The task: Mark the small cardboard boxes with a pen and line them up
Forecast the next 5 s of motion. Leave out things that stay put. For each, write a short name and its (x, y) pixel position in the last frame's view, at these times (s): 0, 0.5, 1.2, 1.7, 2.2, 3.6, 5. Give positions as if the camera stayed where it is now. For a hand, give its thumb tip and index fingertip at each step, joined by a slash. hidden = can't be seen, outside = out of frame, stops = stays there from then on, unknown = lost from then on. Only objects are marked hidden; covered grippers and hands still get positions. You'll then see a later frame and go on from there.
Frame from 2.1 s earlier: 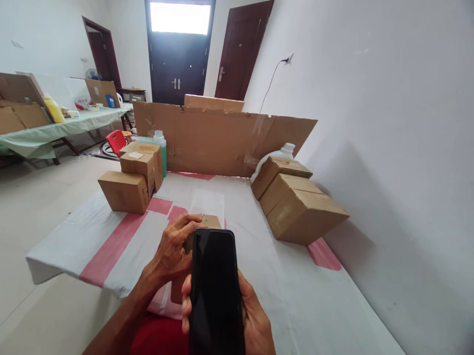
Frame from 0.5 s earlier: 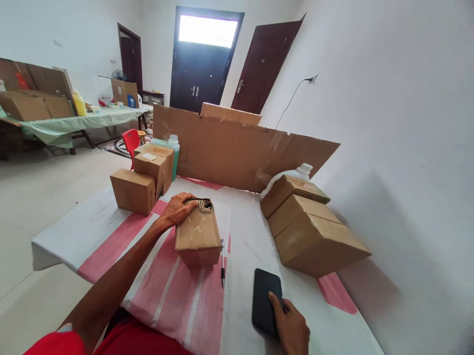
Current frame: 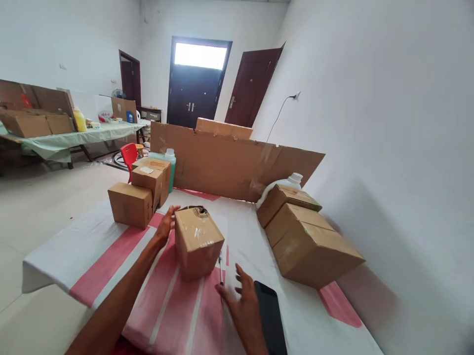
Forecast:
small cardboard box with shiny tape: (199, 243) (167, 267) (115, 217) stops
small cardboard box with scribbled corner: (320, 256) (320, 256) (320, 256) (320, 256) hidden (179, 229) (179, 271)
left hand: (174, 203)/(185, 206) (125, 260)/(138, 248) (87, 200)/(98, 198) unknown
right hand: (223, 283)/(237, 268) (193, 275)/(198, 257) (117, 229)/(124, 224) (280, 272)/(278, 265) unknown

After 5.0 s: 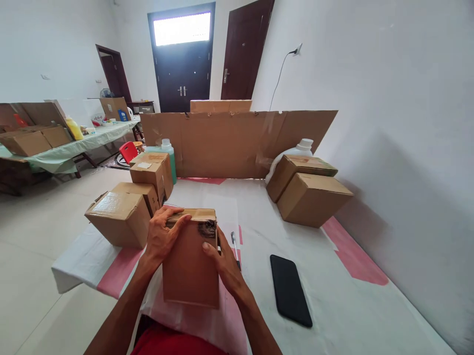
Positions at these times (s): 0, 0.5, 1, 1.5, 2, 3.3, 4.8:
black smartphone: (290, 289) (290, 289) (290, 289) (290, 289) (290, 289) (285, 281) (217, 304)
clear pen with black cap: (236, 250) (236, 250) (236, 250) (237, 242) (257, 266) (242, 267) (242, 267)
small cardboard box with scribbled corner: (191, 258) (198, 312) (202, 312) (203, 315) (201, 321) (201, 320) (179, 341)
left hand: (188, 214)/(186, 212) (211, 254)/(197, 254) (213, 259)/(201, 253) (220, 270)/(201, 255) (220, 272)/(201, 257) (221, 271)/(200, 254) (192, 256)/(198, 259)

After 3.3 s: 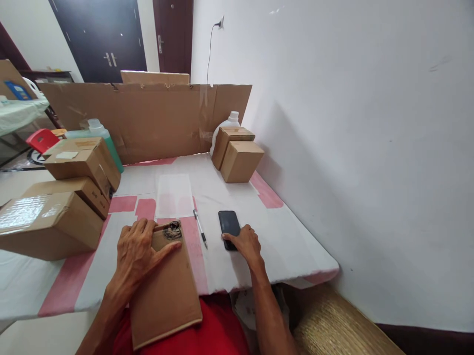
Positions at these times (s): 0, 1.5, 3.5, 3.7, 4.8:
black smartphone: (230, 228) (174, 266) (230, 229) stops
small cardboard box with scribbled corner: (164, 286) (156, 312) (125, 271) (54, 305) (28, 273)
left hand: (177, 240)/(157, 233) (150, 238)/(157, 239) (31, 346)/(34, 296) outside outside
right hand: (226, 234)/(238, 230) (186, 249)/(157, 257) (128, 290)/(132, 280) (55, 304)/(73, 310) (17, 284)/(27, 286)

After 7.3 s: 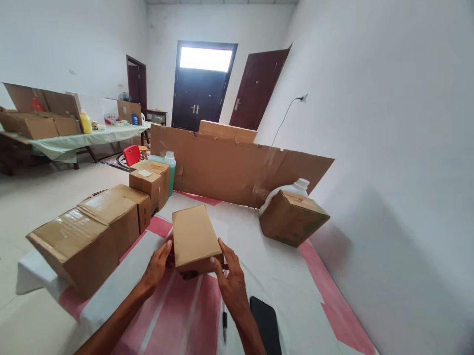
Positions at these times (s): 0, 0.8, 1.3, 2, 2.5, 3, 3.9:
clear pen with black cap: (224, 321) (224, 321) (224, 321) (224, 321) (260, 286) (238, 285) hidden
small cardboard box with corner hole: (196, 241) (181, 274) (191, 334) (167, 316) (178, 302) (181, 314) (177, 316)
left hand: (172, 239)/(180, 244) (171, 261)/(172, 231) (185, 308)/(193, 270) (154, 268)/(162, 253) (170, 259)/(177, 251) (176, 295)/(178, 257) (172, 295)/(172, 258)
right hand: (215, 256)/(218, 238) (212, 280)/(214, 307) (201, 294)/(226, 267) (225, 294)/(227, 300) (230, 279)/(226, 278) (204, 275)/(200, 276) (228, 310)/(232, 321)

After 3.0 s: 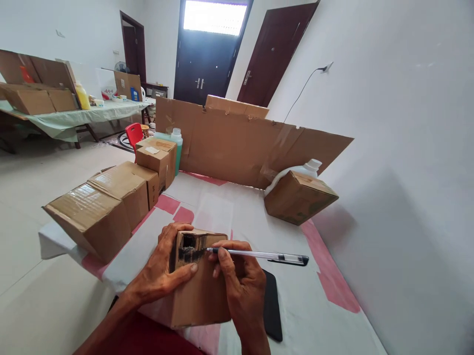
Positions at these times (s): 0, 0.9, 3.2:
black smartphone: (272, 306) (272, 306) (200, 305)
small cardboard box with corner hole: (200, 279) (196, 281) (172, 258)
right hand: (222, 246)/(218, 248) (235, 277)/(238, 285) (222, 285)/(175, 288)

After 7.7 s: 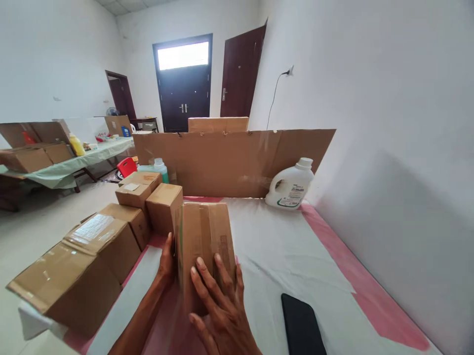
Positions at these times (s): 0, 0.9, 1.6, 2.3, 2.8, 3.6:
clear pen with black cap: outside outside outside outside (230, 306) outside
small cardboard box with green print: (207, 251) (171, 284) outside outside (168, 331) outside
left hand: (173, 232)/(187, 234) (105, 288)/(139, 253) (170, 333)/(180, 272) (134, 319)/(151, 282) (143, 282)/(156, 254) (181, 328)/(175, 276)
right hand: (195, 311)/(194, 271) (201, 270)/(200, 255) outside/(246, 323) (185, 305)/(204, 268) (234, 313)/(240, 336) (191, 322)/(187, 320)

